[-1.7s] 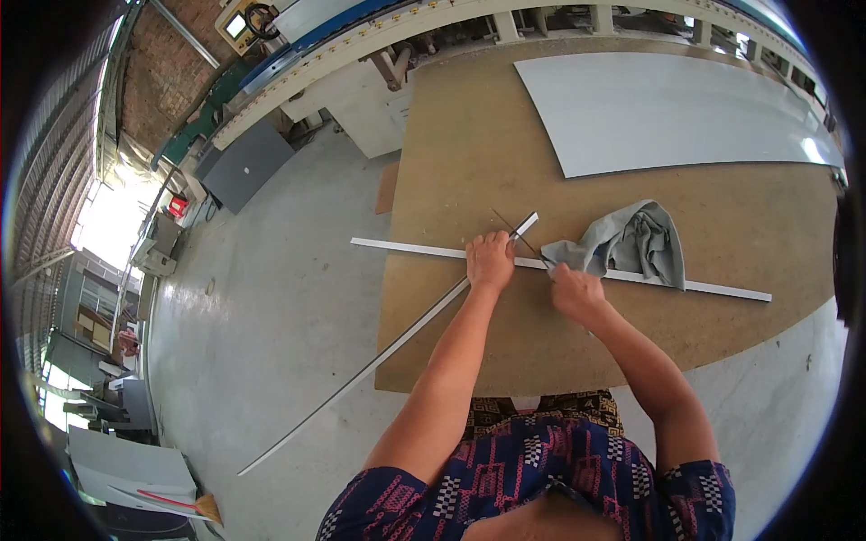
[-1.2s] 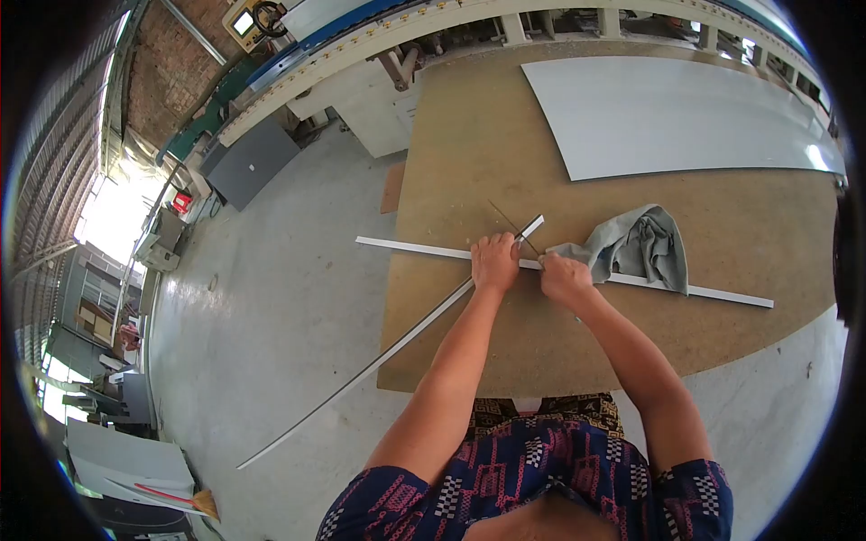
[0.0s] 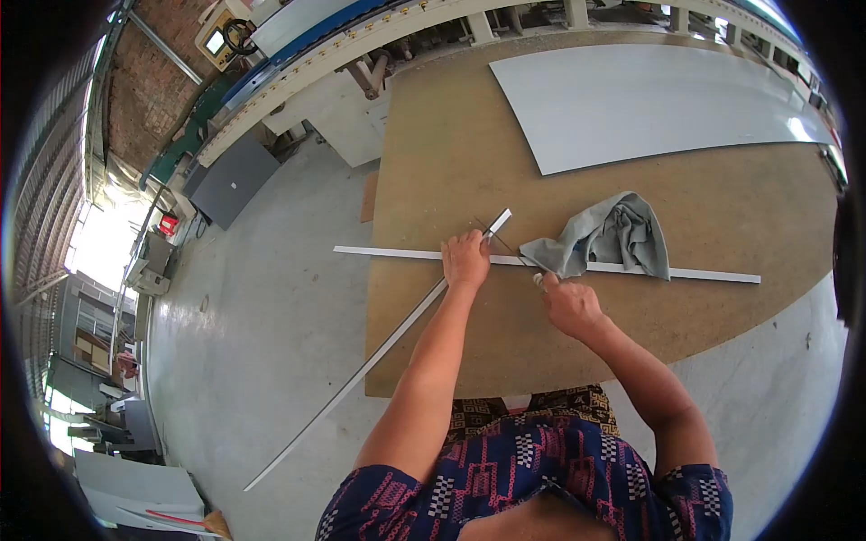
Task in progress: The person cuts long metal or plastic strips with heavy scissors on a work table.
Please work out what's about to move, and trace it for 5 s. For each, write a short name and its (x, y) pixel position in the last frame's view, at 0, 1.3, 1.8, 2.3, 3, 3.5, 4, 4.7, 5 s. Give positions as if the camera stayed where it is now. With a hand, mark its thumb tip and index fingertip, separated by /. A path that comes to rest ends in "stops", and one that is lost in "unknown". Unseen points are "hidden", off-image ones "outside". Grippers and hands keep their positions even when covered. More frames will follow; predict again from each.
thin hand saw with wrapped handle: (517, 257) (519, 260) (512, 255) (503, 244) (515, 257) (514, 255) (507, 248) (516, 255) (488, 231)
right hand: (553, 297)/(554, 286) (559, 309)/(561, 292) (553, 304)/(555, 285) (545, 293)/(547, 271) (554, 304)/(555, 281) (555, 303)/(556, 278) (548, 298)/(548, 272) (557, 305)/(560, 278) (519, 264)/(520, 243)

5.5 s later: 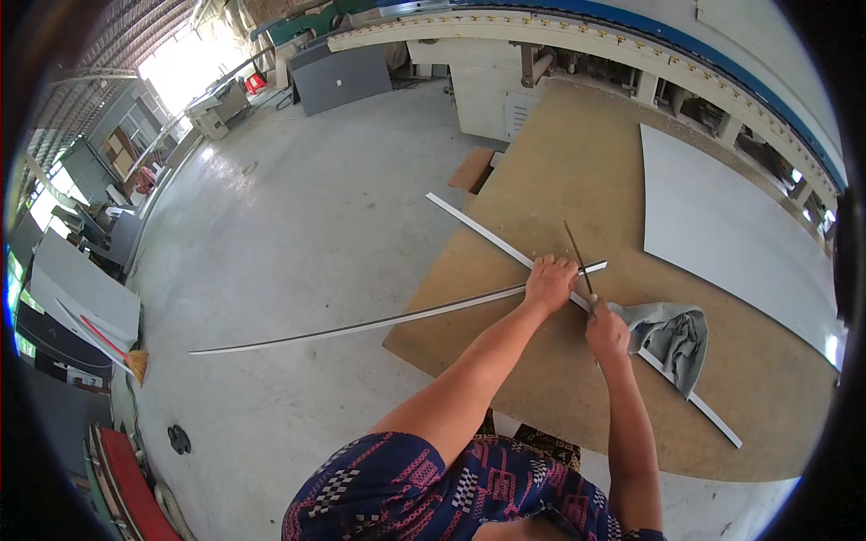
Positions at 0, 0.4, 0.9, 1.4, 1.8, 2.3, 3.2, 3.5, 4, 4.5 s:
thin hand saw with wrapped handle: (585, 273) (594, 306) (592, 300) (588, 284) (581, 264) (585, 276) (593, 304) (587, 278) (585, 272) (587, 281)
right hand: (592, 317)/(603, 299) (597, 367)/(611, 344) (599, 364)/(611, 341) (597, 339)/(606, 323) (590, 309)/(599, 293) (594, 327)/(604, 309) (602, 365)/(613, 345) (591, 320)/(600, 304) (590, 315)/(600, 302) (594, 334)/(607, 314)

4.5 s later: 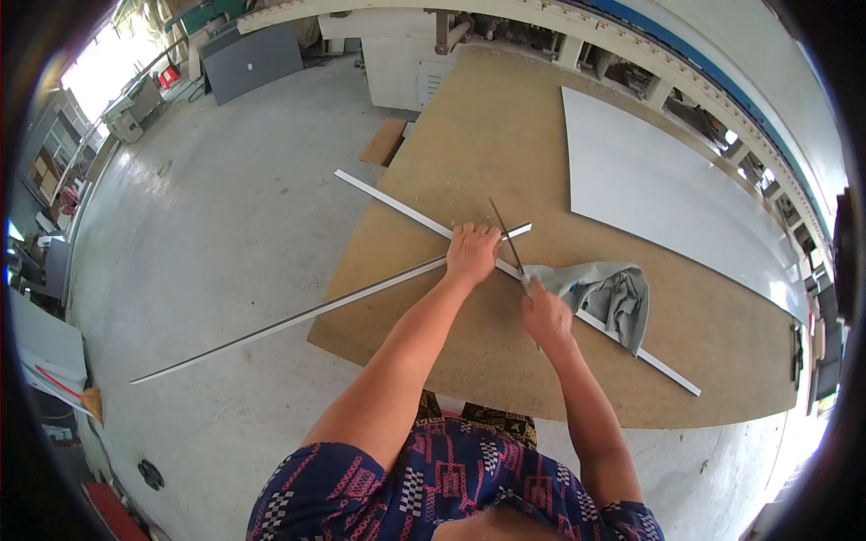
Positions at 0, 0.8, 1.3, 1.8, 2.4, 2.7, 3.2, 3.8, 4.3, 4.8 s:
thin hand saw with wrapped handle: (513, 248) (521, 268) (508, 239) (509, 240) (507, 238) (513, 252) (516, 259) stops
left hand: (496, 243)/(492, 240) (495, 244)/(489, 240) (496, 245)/(492, 240) (495, 243)/(490, 240) (495, 243)/(491, 240) (495, 245)/(489, 241) (496, 243)/(490, 240) (492, 240)/(488, 237) (489, 248)/(486, 239) (607, 454)/(606, 438)
right hand: (527, 302)/(538, 280) (538, 327)/(548, 302) (520, 286)/(528, 269) (522, 289)/(530, 268) (522, 286)/(529, 263) (531, 303)/(538, 282) (533, 313)/(540, 297) (531, 316)/(540, 294) (533, 319)/(536, 281) (542, 308)/(553, 280)

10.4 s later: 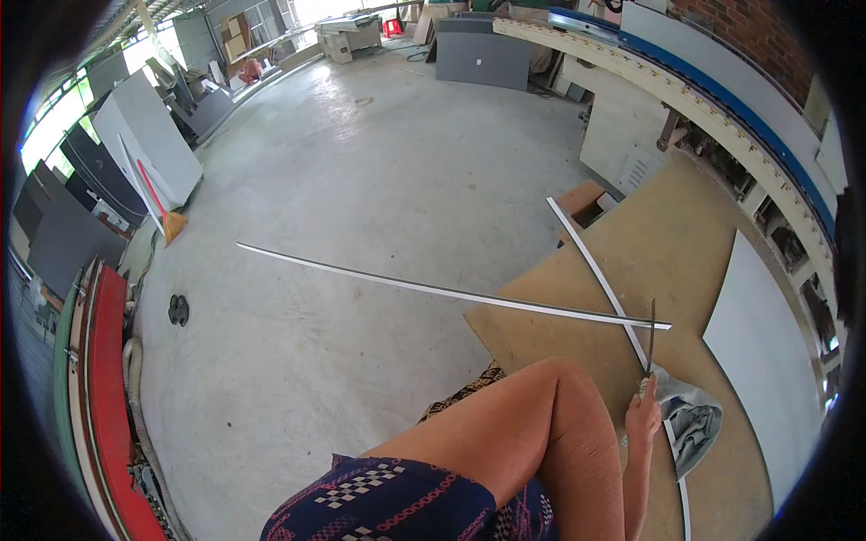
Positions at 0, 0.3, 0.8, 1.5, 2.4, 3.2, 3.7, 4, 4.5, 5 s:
thin hand saw with wrapped handle: (651, 344) (652, 344) (651, 344) (651, 345) (652, 346) (654, 336) (652, 355) (654, 333) (652, 341) (653, 326)
left hand: outside outside outside (669, 495)/(671, 490) (638, 324)/(636, 317) stops
right hand: (637, 399)/(658, 373) (638, 400)/(657, 373) (638, 402)/(658, 374) (644, 398)/(665, 383) (637, 399)/(656, 374) (646, 383)/(660, 360) (636, 413)/(654, 391) (643, 378)/(660, 356) (641, 391)/(656, 366) (645, 367)/(660, 346)

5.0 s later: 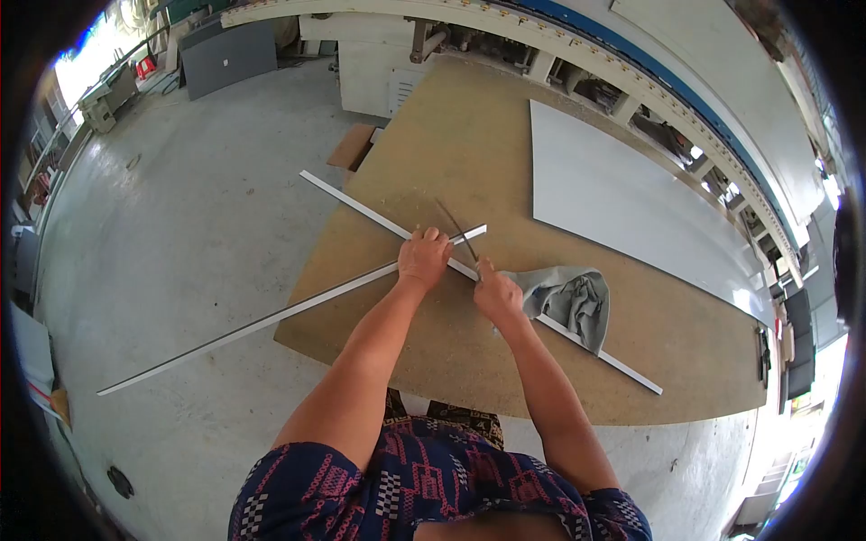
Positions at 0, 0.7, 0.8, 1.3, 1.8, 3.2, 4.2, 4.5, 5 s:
thin hand saw with wrapped handle: (465, 241) (467, 243) (464, 238) (473, 256) (485, 275) (487, 267) (491, 275) (491, 268) (476, 249)
left hand: (450, 246)/(443, 244) (450, 246)/(440, 246) (451, 246)/(442, 245) (443, 254)/(442, 231) (334, 445)/(328, 426) (448, 248)/(441, 237) (450, 248)/(440, 242) stops
right hand: (481, 284)/(485, 255) (485, 293)/(490, 262) (478, 289)/(485, 260) (491, 313)/(494, 280) (492, 318)/(496, 285) (493, 317)/(498, 284) (493, 329)/(501, 295) (492, 316)/(501, 284) (476, 281)/(486, 257)

